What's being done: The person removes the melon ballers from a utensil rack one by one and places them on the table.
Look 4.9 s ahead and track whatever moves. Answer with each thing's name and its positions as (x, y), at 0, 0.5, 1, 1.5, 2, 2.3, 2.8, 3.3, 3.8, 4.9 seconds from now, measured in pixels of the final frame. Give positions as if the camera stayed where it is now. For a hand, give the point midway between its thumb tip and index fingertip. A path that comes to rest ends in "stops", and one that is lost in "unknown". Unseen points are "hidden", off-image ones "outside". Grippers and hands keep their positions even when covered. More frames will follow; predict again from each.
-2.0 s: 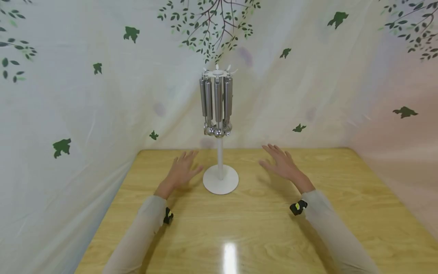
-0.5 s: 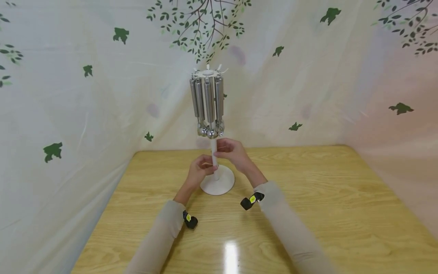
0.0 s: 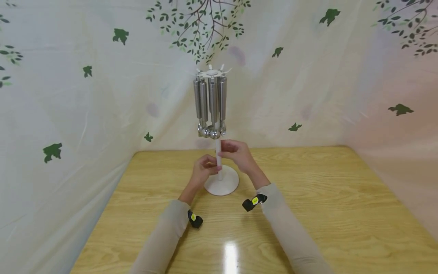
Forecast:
white utensil rack: (217, 140) (234, 138) (247, 138) (259, 140) (266, 138) stops
small steel melon baller: (203, 107) (217, 104) (233, 104) (246, 105) (257, 104) stops
round steel melon baller: (214, 108) (228, 105) (238, 105) (251, 107) (265, 105) (268, 106) stops
large steel melon baller: (198, 106) (212, 104) hidden hidden hidden hidden hidden hidden hidden hidden
left hand: (220, 165) (237, 164) (249, 164) (258, 164) (263, 164) (265, 163) (266, 163) (266, 163) (251, 149) (257, 97)
right hand: (219, 149) (236, 147) (249, 148) (259, 148) (265, 148) stops

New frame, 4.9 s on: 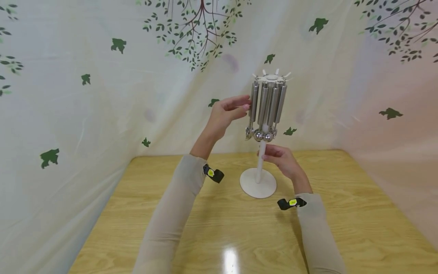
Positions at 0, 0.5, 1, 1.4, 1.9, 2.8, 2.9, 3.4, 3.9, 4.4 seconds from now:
small steel melon baller: (253, 110) (254, 109) (254, 109) (254, 110) (254, 110) (250, 111) (249, 111) (242, 109) (225, 130) (216, 149)
left hand: (249, 102) (252, 103) (254, 103) (254, 104) (255, 102) (251, 103) (250, 103) (242, 102) (225, 122) (216, 144)

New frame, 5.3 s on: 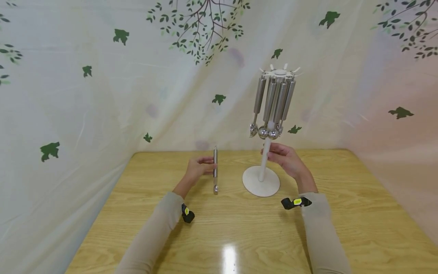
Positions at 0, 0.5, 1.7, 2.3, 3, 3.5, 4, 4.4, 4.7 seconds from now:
left hand: (217, 162) (216, 163) (218, 168) (218, 168) (217, 156) (240, 118) (263, 106) (268, 105) (269, 104)

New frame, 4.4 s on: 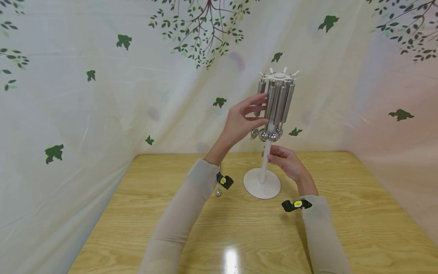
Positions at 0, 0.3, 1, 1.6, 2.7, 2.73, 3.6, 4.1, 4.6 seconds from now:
round steel melon baller: (269, 110) (269, 111) (269, 111) (269, 111) (267, 109) (267, 109) (234, 128) (217, 144) (211, 157)
left hand: (268, 108) (269, 106) (269, 106) (268, 106) (266, 105) (265, 105) (233, 123) (217, 139) (211, 151)

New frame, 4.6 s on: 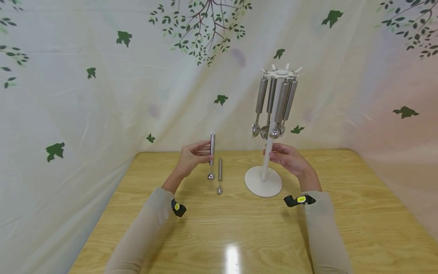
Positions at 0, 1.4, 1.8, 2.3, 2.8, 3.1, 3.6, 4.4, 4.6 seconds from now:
round steel melon baller: (212, 155) (211, 172) (212, 173) (213, 174) (213, 176) (214, 176) (214, 175) (217, 183) (217, 183)
left hand: (212, 150) (213, 165) (213, 167) (215, 167) (215, 170) (215, 170) (215, 168) (237, 119) (244, 109)

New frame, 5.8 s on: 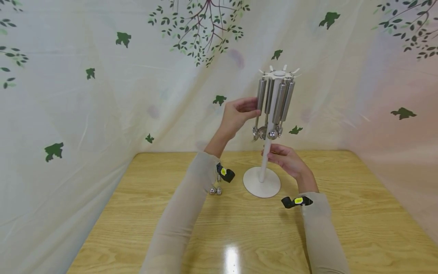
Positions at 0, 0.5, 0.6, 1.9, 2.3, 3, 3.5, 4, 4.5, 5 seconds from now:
large steel melon baller: (259, 108) (261, 108) (261, 108) (254, 104) (246, 112) (223, 129) (206, 145) (198, 162) (197, 172) (201, 176)
left hand: (260, 106) (262, 105) (262, 105) (255, 103) (246, 109) (223, 125) (206, 142) (198, 158) (198, 164) (203, 168)

